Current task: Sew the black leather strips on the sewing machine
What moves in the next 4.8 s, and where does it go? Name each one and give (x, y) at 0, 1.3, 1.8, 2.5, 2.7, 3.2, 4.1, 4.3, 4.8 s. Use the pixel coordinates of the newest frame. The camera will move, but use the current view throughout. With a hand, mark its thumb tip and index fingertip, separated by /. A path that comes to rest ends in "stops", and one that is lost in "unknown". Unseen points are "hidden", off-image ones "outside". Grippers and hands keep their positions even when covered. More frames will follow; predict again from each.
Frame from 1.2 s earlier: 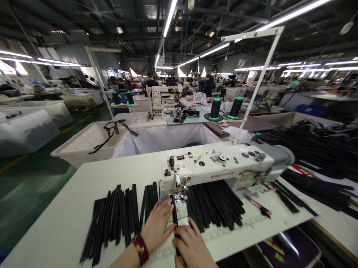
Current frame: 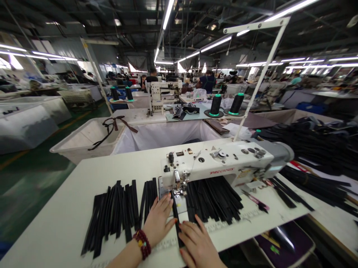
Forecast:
black leather strip: (177, 219) (178, 220) (176, 211) (174, 200) (173, 199) (165, 198) (150, 196) stops
left hand: (173, 217)/(174, 202) (173, 221)/(176, 205) (173, 213)/(174, 198) (169, 208)/(173, 196) (170, 208)/(173, 196) (167, 186)/(172, 185) unknown
right hand: (184, 246)/(178, 237) (183, 251)/(178, 242) (179, 237)/(176, 228) (176, 212)/(174, 208) (175, 205)/(171, 201) (174, 237)/(175, 232) (206, 185)/(202, 183) (211, 198)/(208, 189) (215, 199)/(211, 194)

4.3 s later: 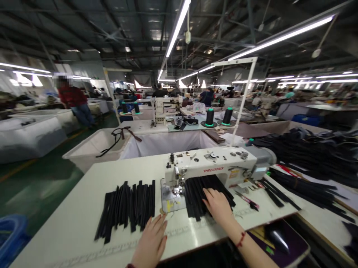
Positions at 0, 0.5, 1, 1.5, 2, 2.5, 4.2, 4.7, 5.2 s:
black leather strip: hidden hidden (176, 215) (176, 213) (177, 216) (177, 211) hidden (153, 194) (153, 194)
left hand: (162, 236)/(169, 224) (162, 236)/(168, 224) (165, 220)/(172, 207) (169, 210)/(175, 199) (170, 213)/(176, 202) (170, 210)/(175, 200) unknown
right hand: (207, 195)/(204, 188) (209, 195)/(206, 191) (182, 235)/(177, 231) (180, 229)/(176, 226) (181, 237)/(177, 229) (179, 232)/(177, 224) unknown

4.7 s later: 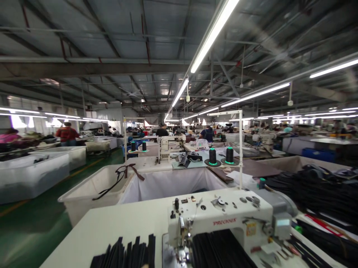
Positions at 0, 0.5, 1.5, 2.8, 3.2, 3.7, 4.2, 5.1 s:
black leather strip: hidden outside outside outside outside (178, 261) (171, 259) (156, 256)

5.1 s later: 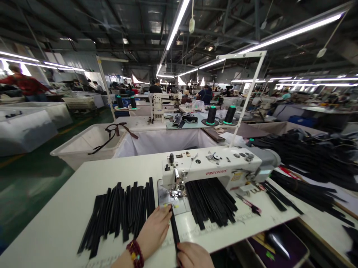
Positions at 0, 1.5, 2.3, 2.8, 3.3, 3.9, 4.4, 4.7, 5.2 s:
black leather strip: (175, 233) (175, 221) (171, 201) (168, 196) (162, 190) (152, 194) stops
black leather strip: hidden hidden hidden hidden hidden (170, 227) (174, 218) (174, 216) (174, 215)
left hand: (164, 224)/(173, 214) (169, 217)/(174, 205) (167, 207)/(171, 197) unknown

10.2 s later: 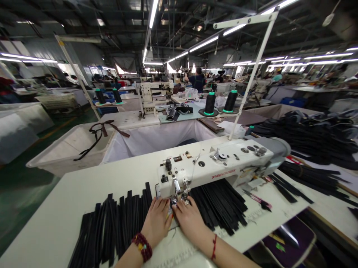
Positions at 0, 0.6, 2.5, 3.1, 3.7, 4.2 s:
black leather strip: (172, 203) (169, 197) (156, 179) outside hidden hidden
left hand: (170, 214)/(172, 204) (172, 212)/(171, 201) (158, 182)/(154, 186) outside unknown
right hand: (176, 211)/(172, 207) (185, 246)/(179, 239) (184, 248)/(179, 240) outside unknown

